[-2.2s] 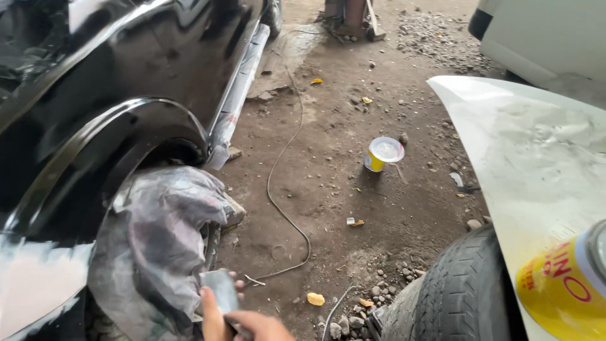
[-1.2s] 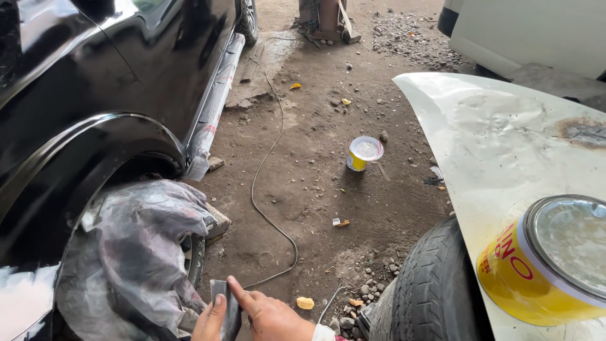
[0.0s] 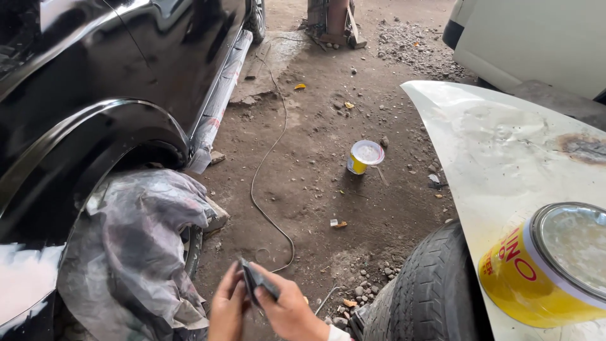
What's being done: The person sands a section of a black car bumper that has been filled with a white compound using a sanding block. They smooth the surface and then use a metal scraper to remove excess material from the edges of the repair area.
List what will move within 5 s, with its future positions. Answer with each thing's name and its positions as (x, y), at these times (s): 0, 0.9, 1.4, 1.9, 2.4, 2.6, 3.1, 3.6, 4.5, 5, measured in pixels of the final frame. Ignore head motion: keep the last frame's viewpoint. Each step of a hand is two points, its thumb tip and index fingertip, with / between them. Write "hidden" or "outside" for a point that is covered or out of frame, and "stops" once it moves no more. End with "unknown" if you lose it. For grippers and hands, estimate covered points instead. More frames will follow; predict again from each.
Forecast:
light grey metal scraper blade: (258, 281) (252, 256) (258, 297) (243, 317) outside outside outside outside outside outside
dark grey metal scraper blade: (246, 286) (244, 303) (212, 308) (189, 324) outside outside outside outside outside outside
left hand: (238, 282)/(228, 263) (243, 306)/(243, 283) (214, 324)/(213, 292) (199, 330)/(190, 310) outside/(214, 331) outside outside outside outside outside
right hand: (258, 292)/(251, 266) (253, 265)/(248, 243) (263, 294)/(254, 272) (242, 337)/(243, 324) outside outside outside outside outside outside

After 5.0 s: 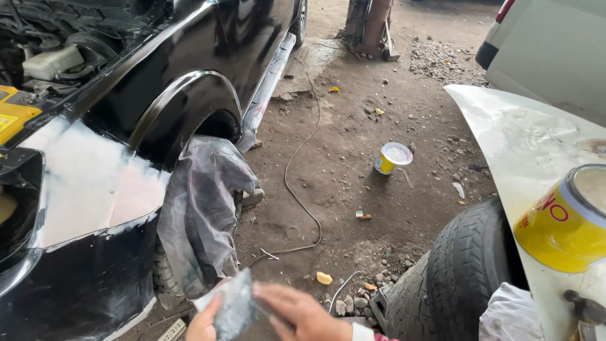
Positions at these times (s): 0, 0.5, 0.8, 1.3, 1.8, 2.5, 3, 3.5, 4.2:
light grey metal scraper blade: (237, 303) (268, 282) (277, 250) (284, 249) (291, 295) (312, 311) (311, 286) (259, 259) (253, 286)
dark grey metal scraper blade: (216, 301) (251, 299) (266, 279) (264, 305) (243, 279) (287, 296) (299, 265) (270, 243) (271, 255)
left hand: (226, 298)/(237, 289) (238, 279)/(250, 269) (260, 276)/(257, 263) (261, 305)/(265, 285) (249, 284)/(250, 269) (228, 274)/(239, 267) (253, 291)/(254, 291) (297, 294)/(290, 279) (274, 306)/(266, 291)
right hand: (281, 295)/(269, 265) (264, 298)/(256, 273) (270, 276)/(262, 259) (297, 236)/(305, 214) (290, 281)/(286, 276) (295, 294)/(314, 289) (309, 267)/(320, 273) (282, 249)/(274, 250) (291, 249)/(280, 247)

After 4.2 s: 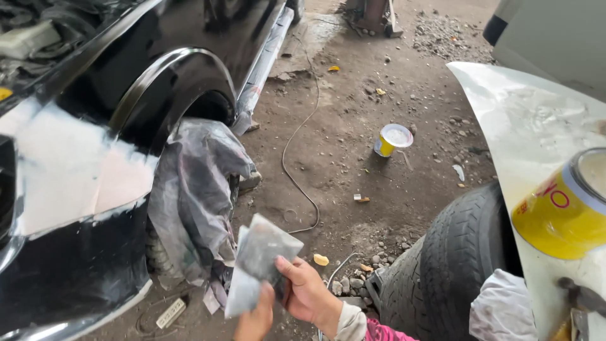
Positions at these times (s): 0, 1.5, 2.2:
light grey metal scraper blade: (248, 282) (308, 193) (273, 273)
dark grey metal scraper blade: (268, 251) (259, 279) (261, 286)
left hand: (269, 298)/(262, 281) (260, 297)/(264, 262) (257, 284)/(258, 272)
right hand: (288, 245)/(277, 243) (309, 199)/(318, 175) (284, 268)/(278, 263)

